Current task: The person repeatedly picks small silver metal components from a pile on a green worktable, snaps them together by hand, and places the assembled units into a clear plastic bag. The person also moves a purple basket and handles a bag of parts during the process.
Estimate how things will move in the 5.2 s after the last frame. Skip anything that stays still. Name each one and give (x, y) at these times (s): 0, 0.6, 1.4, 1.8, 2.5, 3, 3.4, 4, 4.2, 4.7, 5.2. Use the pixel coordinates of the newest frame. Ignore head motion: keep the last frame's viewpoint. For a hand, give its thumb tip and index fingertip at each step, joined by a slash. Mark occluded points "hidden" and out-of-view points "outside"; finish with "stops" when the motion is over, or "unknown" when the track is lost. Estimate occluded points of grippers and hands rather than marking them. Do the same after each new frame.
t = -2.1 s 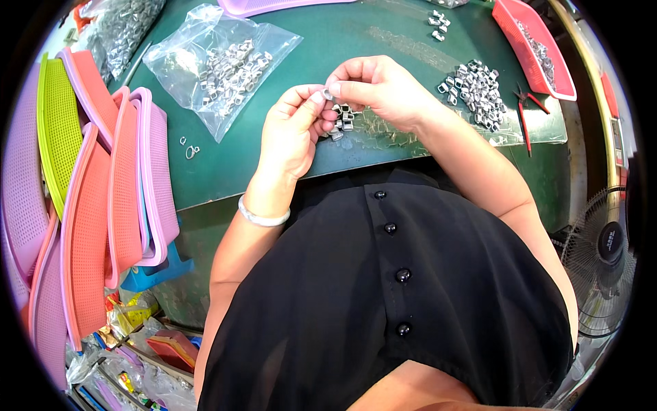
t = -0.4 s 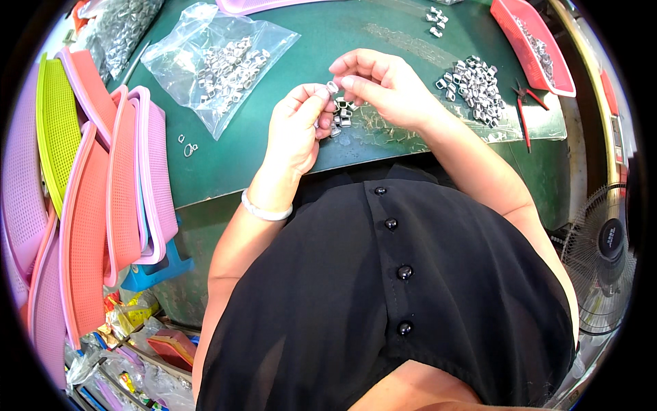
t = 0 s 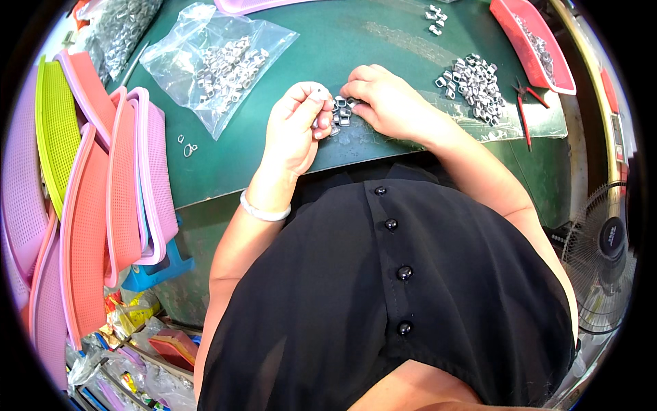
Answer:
handful of small silver metal parts: (341, 112) (341, 112) (341, 112) (341, 112) (341, 112) (316, 114) (314, 113) (312, 106) (310, 113) (304, 108) (310, 110)
left hand: (319, 91)/(324, 95) (322, 95)/(327, 97) (327, 91)/(332, 91) (321, 92)/(328, 92) (332, 95)/(336, 93) (314, 91)/(323, 90) (311, 92)/(321, 90) (323, 98)/(329, 94) (307, 89)/(317, 92) (299, 86)/(306, 91) (304, 88)/(310, 88)
right hand: (359, 105)/(348, 92) (358, 97)/(357, 92) (350, 88)/(339, 80) (351, 105)/(341, 98) (347, 93)/(338, 77) (346, 102)/(334, 98) (347, 105)/(342, 96) (341, 101)/(341, 96) (345, 107)/(341, 95) (349, 112)/(350, 106) (347, 88)/(339, 76)

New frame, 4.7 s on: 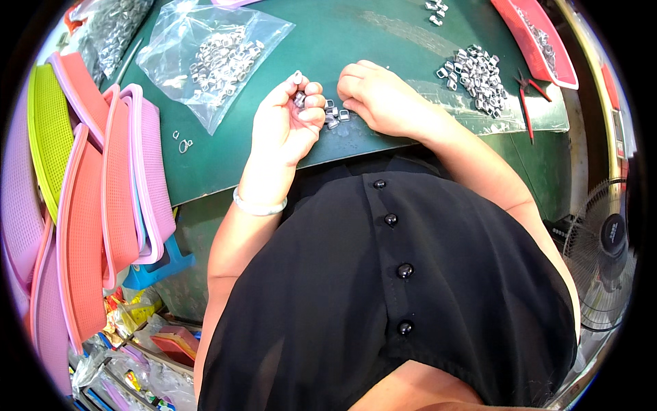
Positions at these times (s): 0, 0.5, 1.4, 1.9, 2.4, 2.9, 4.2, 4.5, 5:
handful of small silver metal parts: (301, 100) (307, 102) (306, 108) (305, 110) (318, 104) (303, 108) (321, 114) (311, 114) (309, 113)
left hand: (295, 77)/(303, 83) (301, 79)/(306, 79) (302, 81)/(312, 79) (302, 86)/(312, 81) (319, 87)/(322, 90) (297, 83)/(308, 87) (326, 87)/(328, 89) (311, 87)/(320, 85) (308, 89)/(316, 88)
right hand: (347, 103)/(348, 98) (345, 78)/(337, 67) (337, 121)/(331, 108) (346, 96)/(340, 88) (336, 98)/(333, 91) (351, 105)/(345, 98) (341, 75)/(333, 68) (340, 103)/(328, 86) (344, 103)/(338, 97)

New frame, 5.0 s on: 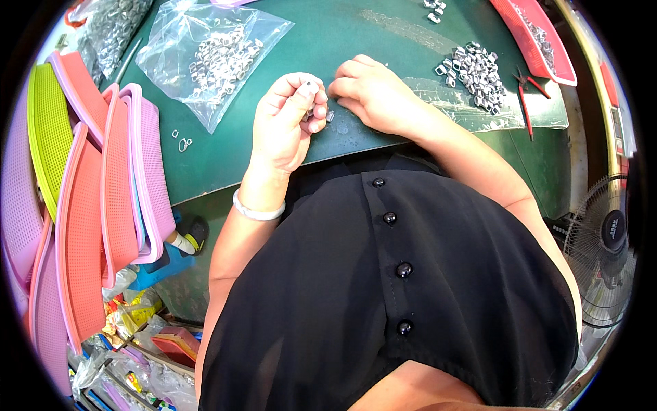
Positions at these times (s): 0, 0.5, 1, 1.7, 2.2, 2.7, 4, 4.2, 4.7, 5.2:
handful of small silver metal parts: (309, 110) (303, 107) (318, 115) (307, 114) (287, 116) (307, 117) (299, 117) (297, 113) (307, 117) (293, 121)
left hand: (307, 86)/(316, 85) (294, 81)/(310, 79) (317, 88)/(328, 88) (303, 90)/(314, 91) (281, 94)/(286, 91) (305, 90)/(312, 90) (293, 93)/(304, 92) (288, 93)/(303, 87) (305, 88)/(311, 89) (288, 96)/(298, 95)
right hand: (343, 100)/(337, 95) (345, 92)/(329, 63) (339, 93)/(314, 59) (342, 101)/(328, 78) (330, 108)/(329, 98) (325, 89)/(320, 85) (337, 96)/(336, 89) (338, 89)/(332, 86) (327, 79)/(315, 84) (328, 119)/(313, 105)

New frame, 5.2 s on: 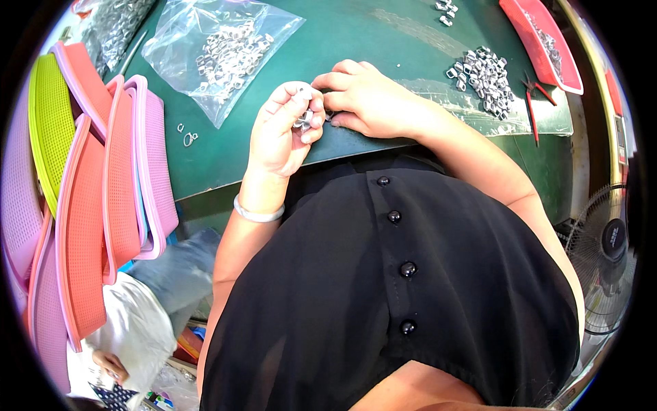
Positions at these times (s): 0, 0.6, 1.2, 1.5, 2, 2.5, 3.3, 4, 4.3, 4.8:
handful of small silver metal parts: (304, 119) (305, 119) (301, 102) (318, 110) (318, 98) (322, 97) (336, 100) (366, 96) (365, 96) (377, 96)
left hand: (299, 93)/(310, 93) (301, 95)/(310, 93) (319, 91)/(325, 92) (314, 88)/(327, 82) (335, 93)/(328, 84) (330, 95)/(328, 85) (341, 87)/(344, 81) (367, 88)/(365, 77) (365, 86)/(362, 76) (365, 74)/(378, 72)
right hand: (338, 118)/(323, 103) (345, 105)/(343, 95) (344, 90)/(341, 86) (343, 84)/(337, 82) (349, 78)/(342, 77) (357, 82)/(347, 77) (371, 74)/(363, 72) (396, 87)/(394, 69) (400, 87)/(396, 69) (399, 89)/(388, 70)

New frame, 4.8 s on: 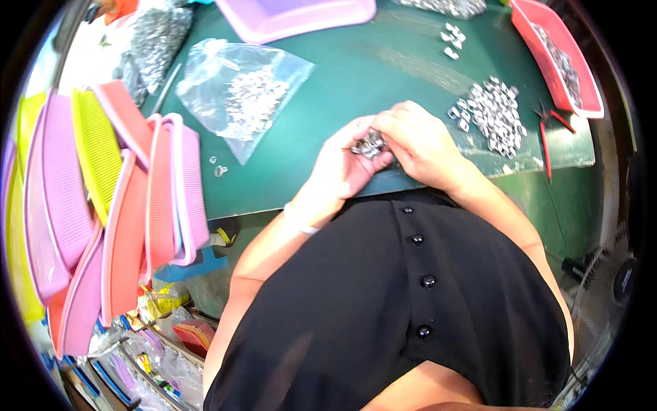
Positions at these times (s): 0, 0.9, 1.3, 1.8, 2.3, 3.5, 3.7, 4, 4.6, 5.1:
clear plastic bag of assembled metal parts: (244, 96) (245, 96) (247, 95) (245, 97) (235, 67) (253, 52) stops
left hand: (361, 123)/(375, 120) (209, 68)/(211, 68) (237, 69)/(247, 64) (221, 58)/(219, 75) (184, 18)/(184, 19) (321, 168)/(313, 147) (327, 168)/(319, 147) (325, 176)/(320, 156) (297, 182)/(292, 165) (287, 180)/(288, 166)
right hand: (388, 139)/(376, 122) (440, 150)/(439, 139) (436, 155)/(437, 147) (439, 149)/(441, 146) (441, 146)/(443, 143) (447, 144)/(441, 130) (448, 126)/(444, 114) (470, 108)/(472, 104) (431, 48)/(440, 25) (424, 72)/(431, 52)

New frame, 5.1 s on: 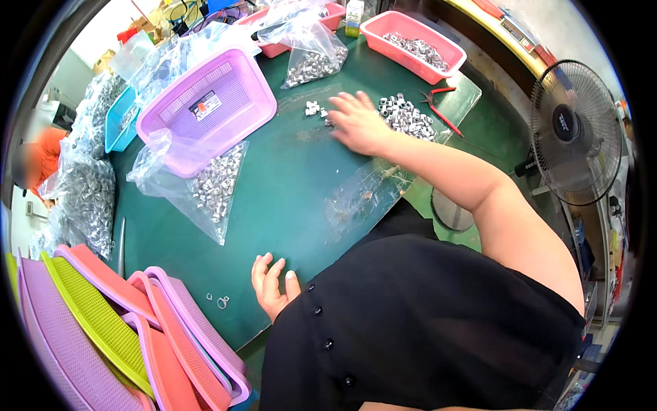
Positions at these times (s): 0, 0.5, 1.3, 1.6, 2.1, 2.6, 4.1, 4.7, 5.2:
purple plastic basket: (207, 109) (207, 109) (196, 13) (208, 20) (239, 30) (239, 30) (239, 30) hidden hidden
clear plastic bag of silver metal parts: (314, 57) (314, 57) (314, 57) (314, 57) (318, 53) (336, 33) (301, 140) (298, 135) (300, 124)
left hand: (287, 275)/(282, 263) (290, 271)/(284, 261) (294, 270)/(287, 260) (293, 270)/(285, 261) (287, 270)/(282, 260) (290, 254)/(279, 241) (283, 122)/(270, 151) (266, 104)/(253, 140) (231, 203)/(185, 207)
right hand: (337, 131)/(334, 113) (301, 106)/(304, 88) (250, 26)/(247, 32) (236, 38)/(242, 40) (308, 36)/(320, 29) outside (348, 163)/(349, 135) (289, 213)/(276, 214) (301, 194)/(283, 176)

